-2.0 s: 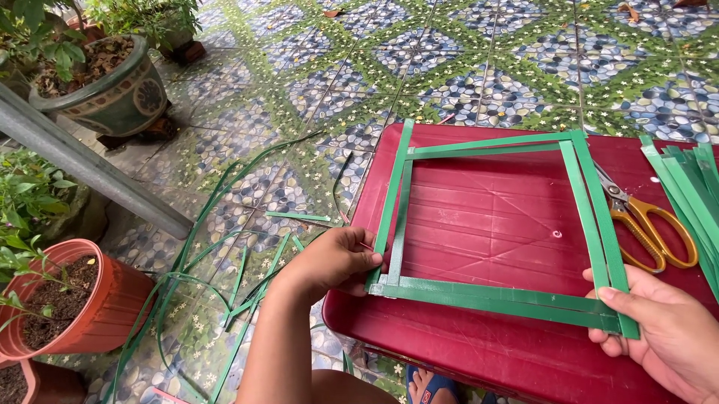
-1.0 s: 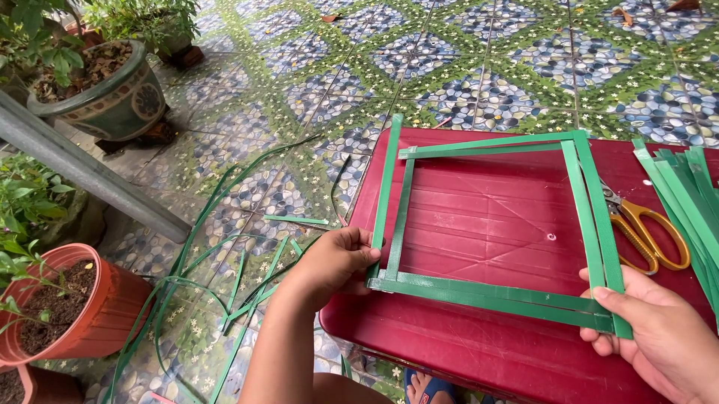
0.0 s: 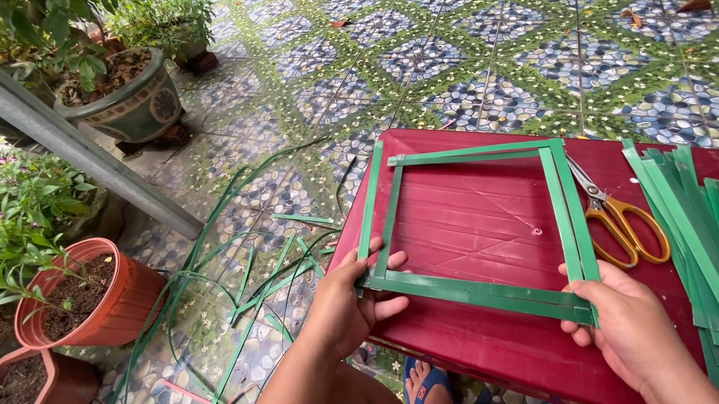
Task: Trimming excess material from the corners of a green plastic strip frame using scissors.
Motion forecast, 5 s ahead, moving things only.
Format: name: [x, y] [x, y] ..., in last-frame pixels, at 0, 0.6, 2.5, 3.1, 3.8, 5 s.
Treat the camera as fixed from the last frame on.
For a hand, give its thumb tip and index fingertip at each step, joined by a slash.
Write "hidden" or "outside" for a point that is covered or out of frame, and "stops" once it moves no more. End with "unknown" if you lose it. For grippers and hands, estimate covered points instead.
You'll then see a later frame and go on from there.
green plastic strip square frame: [476, 227] [475, 224] [449, 248] [444, 235] [408, 238] [406, 238]
left hand: [371, 259]/[382, 240] [360, 250]/[400, 243] unknown
right hand: [574, 284]/[556, 270] [573, 284]/[556, 270] [537, 295]/[523, 302] [561, 296]/[544, 261] [525, 328]/[540, 299] [530, 318]/[553, 286]

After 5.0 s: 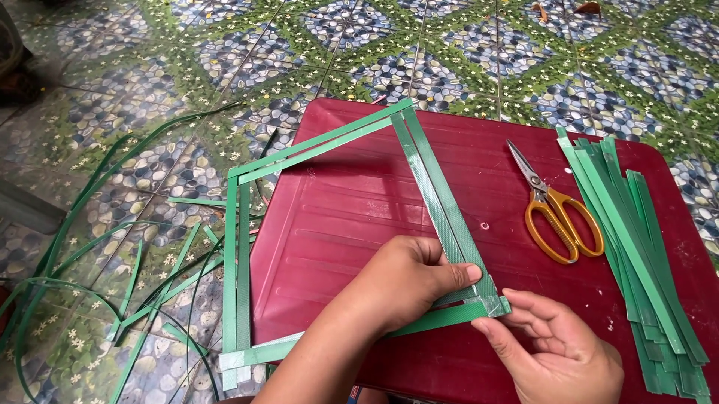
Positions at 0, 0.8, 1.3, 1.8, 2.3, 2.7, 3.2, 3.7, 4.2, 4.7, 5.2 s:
green plastic strip square frame: [343, 239] [342, 238] [340, 236] [342, 239] [355, 259] [435, 259] [434, 262] [439, 268] [433, 257] [427, 252] [435, 248]
left hand: [478, 272]/[468, 283] [479, 269]/[457, 285] [479, 272]/[447, 287] [480, 272]/[451, 287] [492, 297]/[468, 306] [507, 368]/[497, 366] [503, 374]/[500, 371] outside/[519, 362] outside/[512, 352] [498, 400]/[503, 349] [336, 272]/[309, 254]
right hand: [481, 325]/[502, 288] [467, 320]/[498, 282] [465, 317]/[500, 279] [472, 320]/[504, 272] [532, 288]/[504, 261] [524, 265]/[507, 251] [537, 259]/[510, 253] [549, 260]/[514, 249] [541, 267]/[506, 261] [526, 280]/[502, 266] [523, 275]/[541, 254]

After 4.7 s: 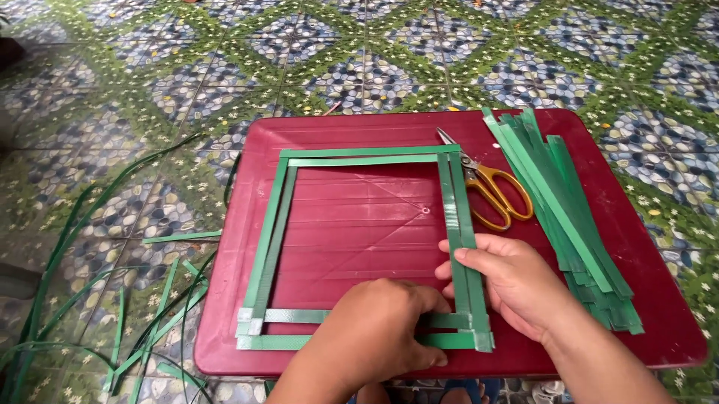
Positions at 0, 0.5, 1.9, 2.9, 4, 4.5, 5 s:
green plastic strip square frame: [367, 246] [374, 241] [384, 244] [378, 257] [383, 255] [326, 263] [317, 259]
left hand: [440, 365]/[444, 319] [280, 281]/[259, 269] [265, 318]/[270, 312] [262, 347]/[270, 340] [275, 357]/[278, 354] [311, 394]/[311, 380] [299, 391]/[309, 379]
right hand: [459, 253]/[440, 245] [460, 249]/[476, 227] [360, 366]/[362, 340] [354, 383]/[360, 361] [353, 378]/[358, 354] [423, 352]/[371, 302] [383, 356]/[373, 313]

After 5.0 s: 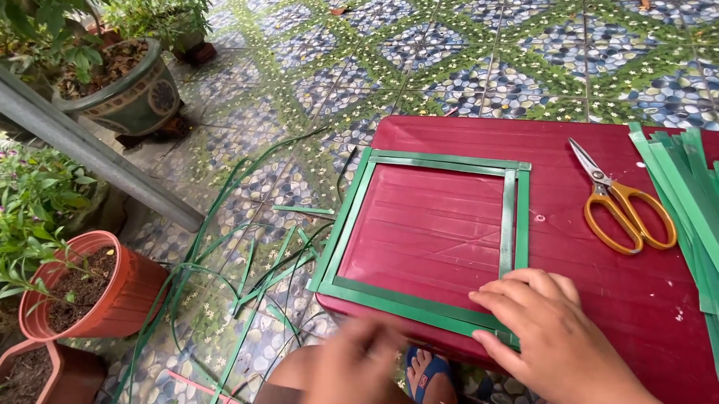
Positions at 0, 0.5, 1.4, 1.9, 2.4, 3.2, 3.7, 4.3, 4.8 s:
green plastic strip square frame: [429, 239] [439, 236] [470, 247] [470, 245] [470, 245] [471, 244] [542, 167] [457, 225] [438, 232]
left hand: [398, 341]/[406, 334] [316, 291]/[325, 273] [361, 302]/[382, 306] [356, 308]/[385, 298] [364, 309]/[375, 294] [354, 294]/[402, 283] [442, 200]/[452, 184] [521, 277]/[511, 252] [523, 313]/[514, 285]
right hand: [476, 339]/[472, 298] [472, 335]/[468, 301] [458, 344]/[455, 322] [464, 332]/[459, 315] [463, 329]/[460, 312] [488, 320]/[473, 304] [696, 227]/[698, 225] [485, 370]/[482, 384] [589, 275]/[564, 275]

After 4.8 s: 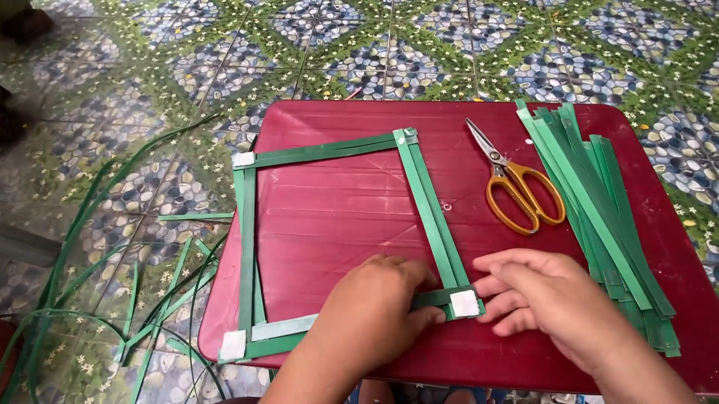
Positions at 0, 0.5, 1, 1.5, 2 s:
left hand: [437, 318]/[426, 286] [436, 302]/[427, 308] [429, 306]/[425, 310] [431, 306]/[428, 312] [423, 302]/[424, 314]
right hand: [496, 266]/[472, 266] [470, 276]/[454, 271] [465, 286]/[451, 272] [461, 287]/[448, 275] [474, 285]/[443, 272]

